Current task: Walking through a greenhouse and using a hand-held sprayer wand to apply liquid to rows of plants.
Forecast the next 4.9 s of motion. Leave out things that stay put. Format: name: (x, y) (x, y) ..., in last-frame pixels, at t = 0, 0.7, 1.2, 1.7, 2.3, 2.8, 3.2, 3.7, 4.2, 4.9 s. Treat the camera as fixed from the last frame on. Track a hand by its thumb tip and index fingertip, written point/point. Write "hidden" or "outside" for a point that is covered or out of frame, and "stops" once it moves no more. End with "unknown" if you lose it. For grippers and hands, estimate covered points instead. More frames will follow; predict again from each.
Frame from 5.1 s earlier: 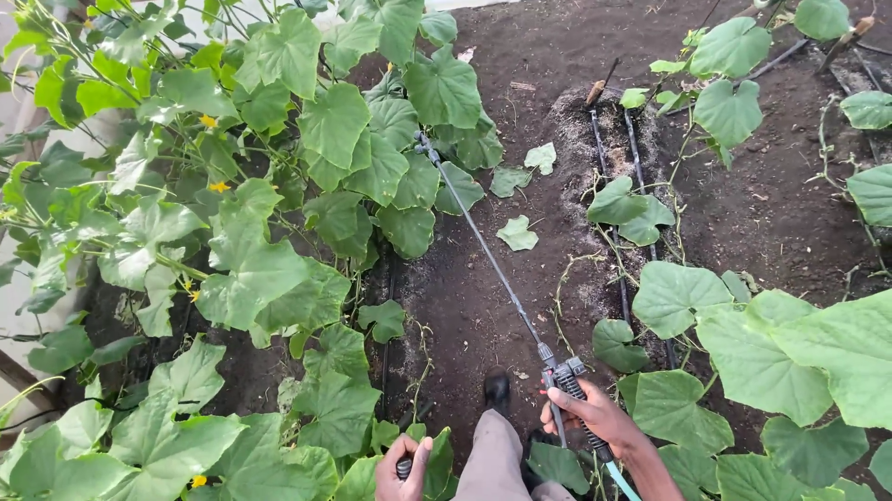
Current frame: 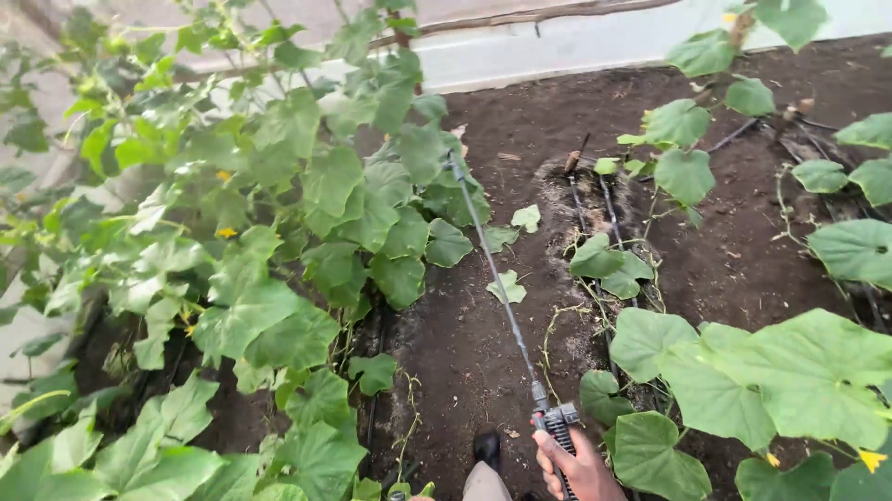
black sprayer wand with trigger grip: (516, 331) (459, 264) (440, 201) (488, 230) (504, 248) (545, 186) (535, 183) (529, 131) (517, 96) outside
black sprayer pump lever handle: hidden hidden (399, 444) (391, 396) (401, 318) (412, 215) (454, 191) (458, 210) (444, 164) (445, 26)
right hand: (539, 434)/(529, 426) (492, 383)/(504, 410) (471, 328)/(472, 342) (485, 300)/(487, 319) (514, 297)/(543, 313) (541, 203)/(560, 230) (549, 203)/(552, 217) (562, 157)/(564, 164) (556, 117)/(568, 129) (503, 17)/(501, 28)

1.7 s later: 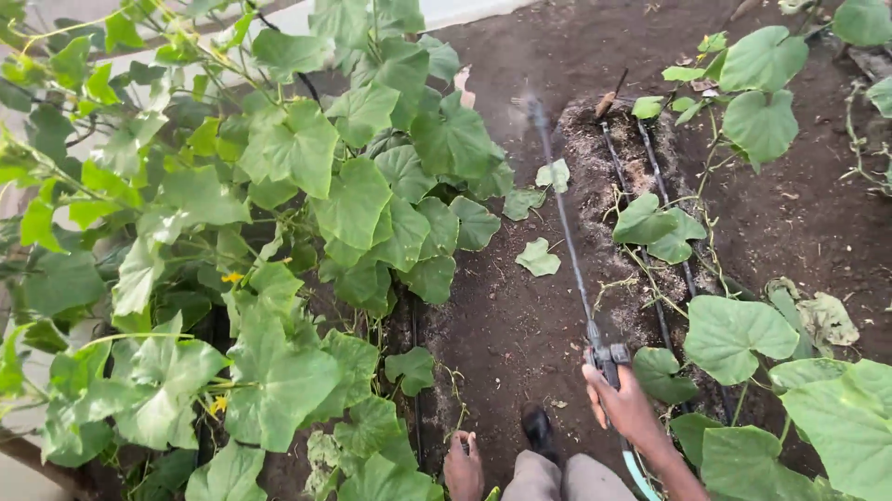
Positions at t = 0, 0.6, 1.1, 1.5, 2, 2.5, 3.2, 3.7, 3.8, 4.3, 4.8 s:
black sprayer wand with trigger grip: (576, 269) (583, 272) (619, 178) (604, 173) (591, 104) (570, 54) outside outside outside outside outside
black sprayer pump lever handle: (466, 447) (470, 372) (487, 275) (516, 210) (506, 212) (480, 153) outside (518, 35) (512, 30) outside outside
left hand: (471, 437)/(471, 442) (486, 356)/(481, 375) (515, 266)/(502, 298) (526, 199)/(519, 208) (512, 206)/(511, 211) (489, 149)/(488, 153) outside (526, 29)/(520, 36) (520, 25)/(515, 30) outside outside
right hand: (587, 367)/(590, 386) (616, 350)/(641, 351) (623, 208)/(642, 233) (631, 205)/(634, 220) (650, 146)/(656, 157) (641, 92)/(658, 107) outside outside outside outside outside

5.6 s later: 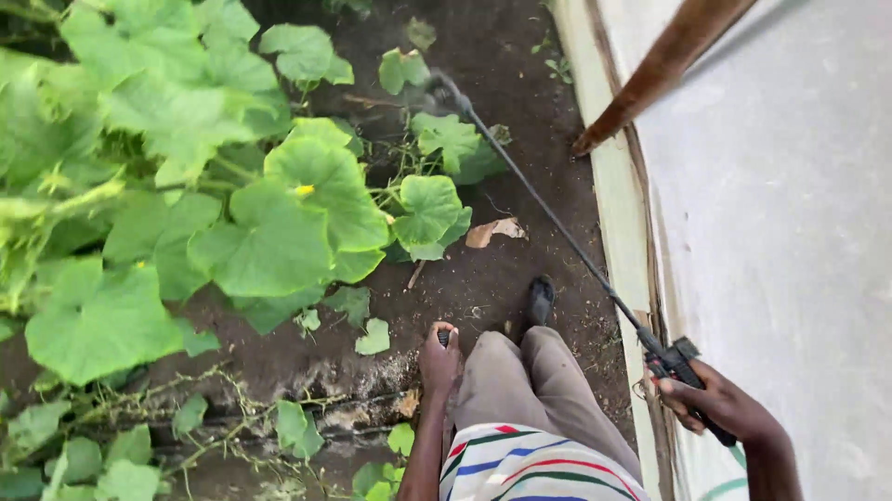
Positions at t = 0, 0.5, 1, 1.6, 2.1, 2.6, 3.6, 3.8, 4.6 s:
black sprayer wand with trigger grip: (580, 250) (593, 327) (617, 464) (313, 460) (227, 475) (204, 469) outside outside outside
black sprayer pump lever handle: (443, 338) (434, 420) (411, 498) outside outside outside outside outside outside
left hand: (454, 333)/(453, 334) (444, 411)/(442, 413) (421, 491)/(419, 489) outside outside outside outside outside outside

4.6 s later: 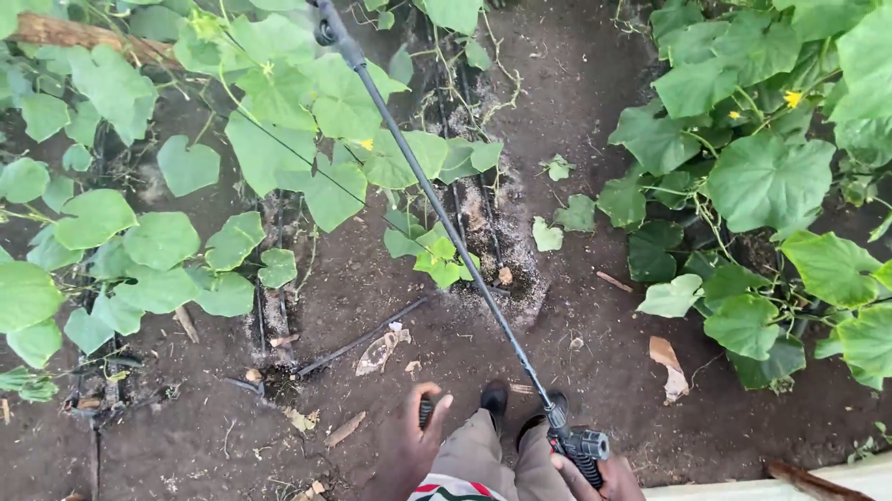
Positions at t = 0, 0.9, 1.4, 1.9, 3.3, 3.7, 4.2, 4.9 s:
black sprayer wand with trigger grip: (468, 262) (503, 315) (484, 308) (540, 400) (598, 178) (622, 100) outside outside
black sprayer pump lever handle: (425, 412) (445, 400) outside (487, 412) (529, 226) (590, 93) outside (564, 86)
left hand: (450, 404)/(445, 401) (466, 395)/(451, 406) (455, 496)/(447, 484) (494, 409)/(487, 412) (549, 216)/(526, 225) (609, 89)/(601, 104) outside/(633, 6) (570, 78)/(564, 90)
right hand: (553, 458)/(552, 455) (546, 463)/(548, 455) (535, 453)/(537, 461) (556, 465)/(564, 474) (638, 226)/(642, 231) (649, 137)/(658, 146) (650, 50)/(656, 60) outside/(620, 3)

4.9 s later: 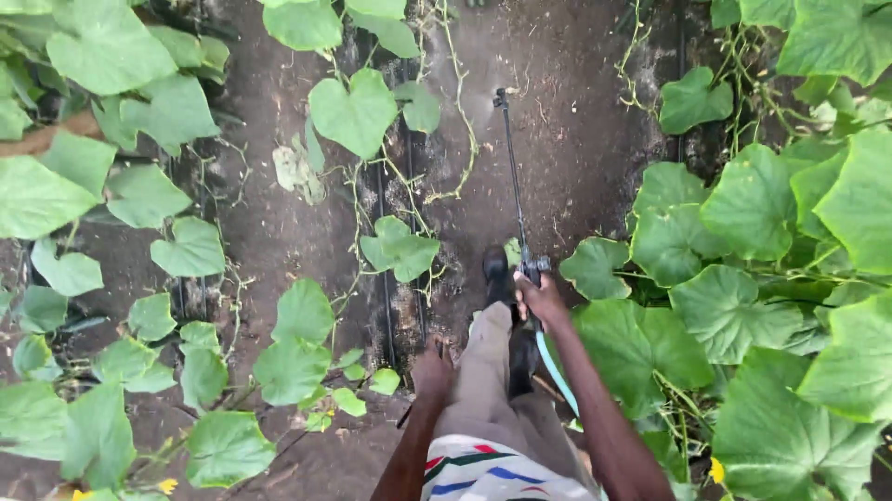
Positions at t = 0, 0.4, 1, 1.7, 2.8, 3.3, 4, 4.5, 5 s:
black sprayer wand with trigger grip: (520, 212) (491, 163) (389, 208) (449, 183) (365, 20) outside outside outside outside
black sprayer pump lever handle: (440, 352) (396, 346) (349, 464) (434, 371) hidden hidden (442, 67) outside outside
left hand: (449, 345)/(442, 350) (411, 332)/(397, 338) (384, 441)/(371, 463) (440, 359)/(431, 355) unknown
right hand: (515, 271)/(518, 284) (496, 232)/(520, 225) (467, 299)/(478, 264) (472, 325)/(477, 331) (440, 242)/(435, 223) (504, 127)/(504, 129) outside outside outside

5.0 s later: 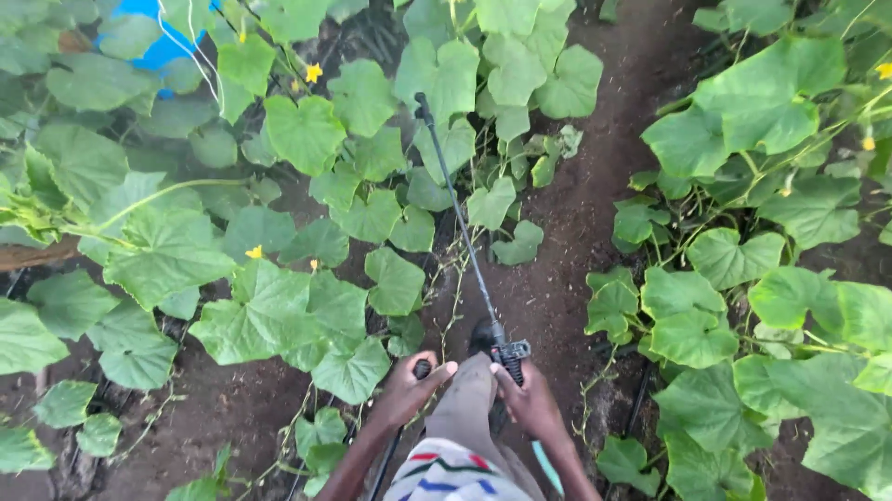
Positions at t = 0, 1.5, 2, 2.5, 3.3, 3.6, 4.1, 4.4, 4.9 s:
black sprayer wand with trigger grip: (471, 253) (480, 220) (579, 200) (520, 93) (634, 149) outside outside outside outside
black sprayer pump lever handle: (421, 369) (372, 423) (442, 361) (463, 307) (446, 201) (530, 193) (562, 187) (574, 165) (593, 86)
left hand: (450, 371)/(431, 367) (400, 412)/(392, 432) (448, 358)/(449, 353) (471, 302)/(467, 303) (475, 198)/(461, 203) (544, 188)/(538, 187) (569, 187)/(560, 187) (583, 160)/(575, 163) (609, 77)/(593, 93)
right hand: (495, 374)/(498, 382) (508, 368)/(512, 358) (552, 301)/(546, 298) (551, 249)/(547, 255) (613, 185)/(607, 197) (627, 121)/(615, 136) (703, 130)/(704, 149) (763, 105)/(741, 115) outside

